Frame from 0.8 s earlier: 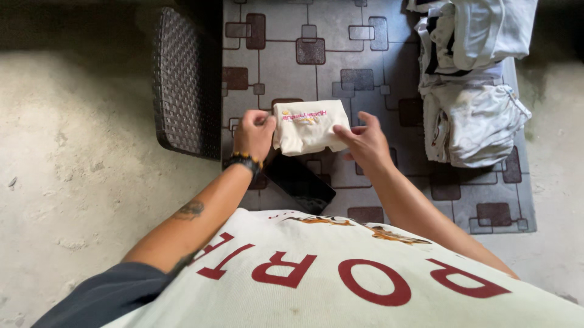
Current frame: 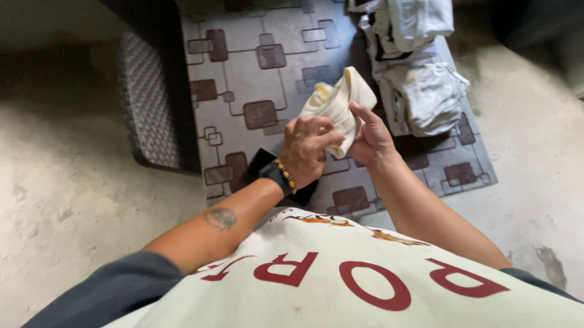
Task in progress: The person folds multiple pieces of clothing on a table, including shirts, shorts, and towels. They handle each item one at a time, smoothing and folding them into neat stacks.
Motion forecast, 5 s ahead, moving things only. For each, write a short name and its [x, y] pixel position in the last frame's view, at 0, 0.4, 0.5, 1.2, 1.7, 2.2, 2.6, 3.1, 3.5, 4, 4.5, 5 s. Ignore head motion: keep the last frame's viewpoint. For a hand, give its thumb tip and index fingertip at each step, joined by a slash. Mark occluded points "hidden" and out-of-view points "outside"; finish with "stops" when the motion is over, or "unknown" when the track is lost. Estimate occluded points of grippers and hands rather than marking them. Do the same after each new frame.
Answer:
folded cream shirt: [338, 108] [362, 120] [344, 124] [286, 118] [287, 128] [288, 138] [280, 167] [364, 114] [380, 73] outside outside outside
left hand: [323, 151]/[335, 132] [339, 141]/[327, 131] [322, 141]/[316, 134] [267, 133]/[271, 121] [267, 129]/[258, 139] [276, 143]/[255, 148] [259, 162]/[256, 153] [334, 104]/[317, 101] [361, 85]/[311, 74] outside/[174, 26] [255, 10]/[211, 23] [267, 18]/outside
right hand: [357, 98]/[337, 96] [374, 115]/[369, 104] [358, 123]/[363, 111] [306, 100]/[303, 101] [311, 103]/[308, 108] [302, 121]/[318, 113] [300, 146]/[296, 144] [391, 91]/[375, 89] [405, 36]/[391, 35] outside outside outside

